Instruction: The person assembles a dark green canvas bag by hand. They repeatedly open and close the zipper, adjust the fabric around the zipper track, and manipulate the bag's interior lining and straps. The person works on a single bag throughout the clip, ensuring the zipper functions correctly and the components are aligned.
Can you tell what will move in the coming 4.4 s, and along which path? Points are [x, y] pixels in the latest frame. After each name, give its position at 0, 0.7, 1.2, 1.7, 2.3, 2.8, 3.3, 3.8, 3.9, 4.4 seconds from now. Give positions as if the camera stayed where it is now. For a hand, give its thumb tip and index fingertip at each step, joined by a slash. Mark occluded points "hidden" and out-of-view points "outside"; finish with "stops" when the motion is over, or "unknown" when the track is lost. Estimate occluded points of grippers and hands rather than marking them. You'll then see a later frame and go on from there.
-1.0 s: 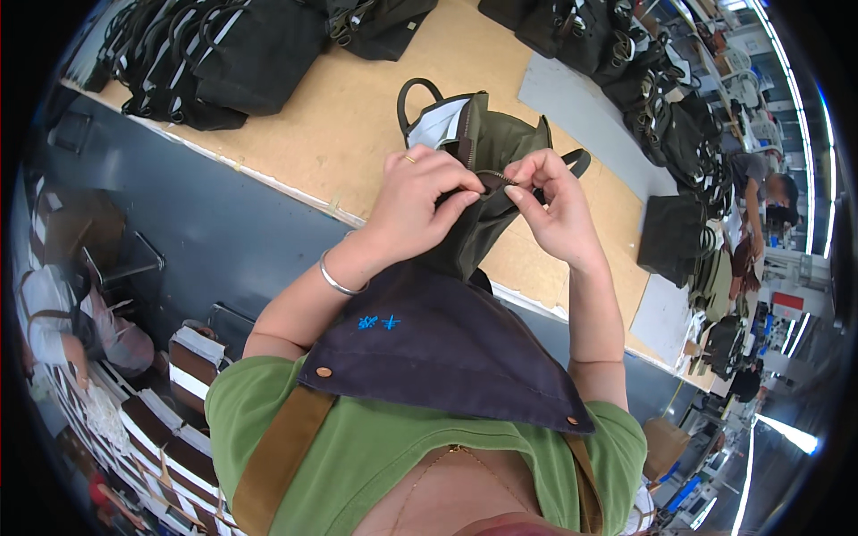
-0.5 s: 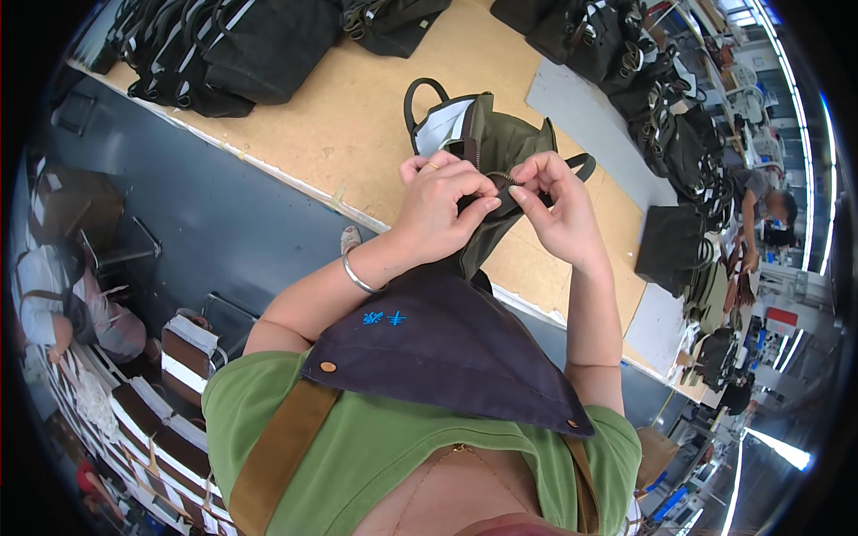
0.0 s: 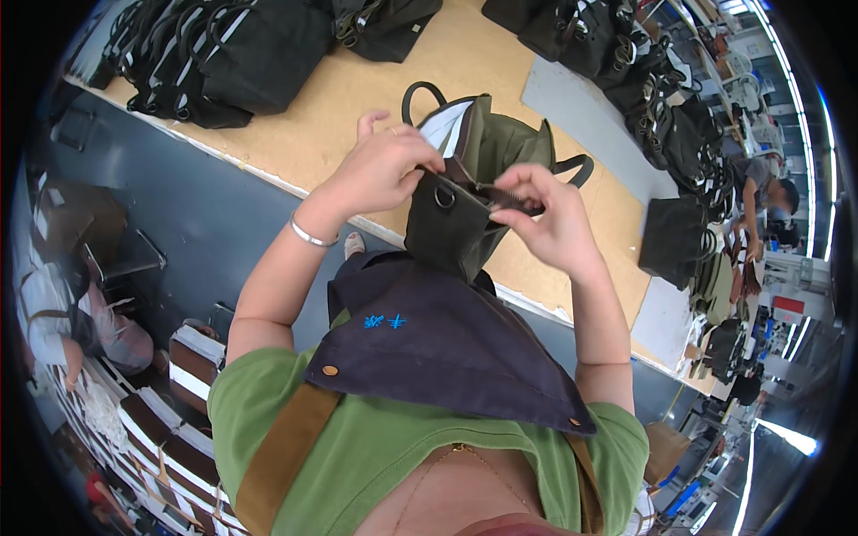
dark green canvas bag: [476, 181] [492, 170] [484, 166] [496, 200] [497, 204] [498, 203] [494, 201] stops
left hand: [414, 177]/[437, 169] [472, 206]/[474, 196] [436, 227]/[442, 226] [478, 196]/[478, 175] [480, 201]/[480, 179] [480, 203]/[477, 183] [476, 200]/[472, 180] [480, 185]/[471, 174] [482, 182]/[471, 173] [485, 177]/[473, 171]
right hand: [501, 217]/[504, 187] [542, 224]/[539, 214] [468, 216]/[469, 214] [509, 203]/[502, 194] [507, 211]/[499, 205] [506, 217]/[495, 213] [490, 216]/[491, 217] [505, 180]/[499, 178] stops

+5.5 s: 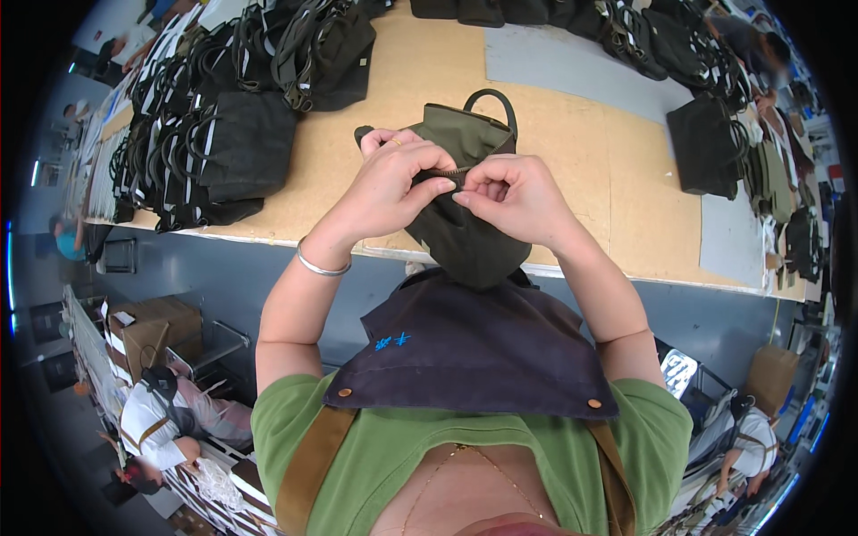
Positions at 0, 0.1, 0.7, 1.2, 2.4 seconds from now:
dark green canvas bag: [468, 194] [468, 194] [458, 198] [461, 201] [475, 170]
left hand: [445, 186]/[443, 177] [446, 188]/[445, 179] [417, 182]/[409, 167] [448, 194]/[452, 184] [446, 236]/[439, 215]
right hand: [461, 201]/[471, 197] [461, 204]/[469, 198] [490, 216]/[492, 185] [502, 198]/[498, 186] [525, 214]/[529, 197]

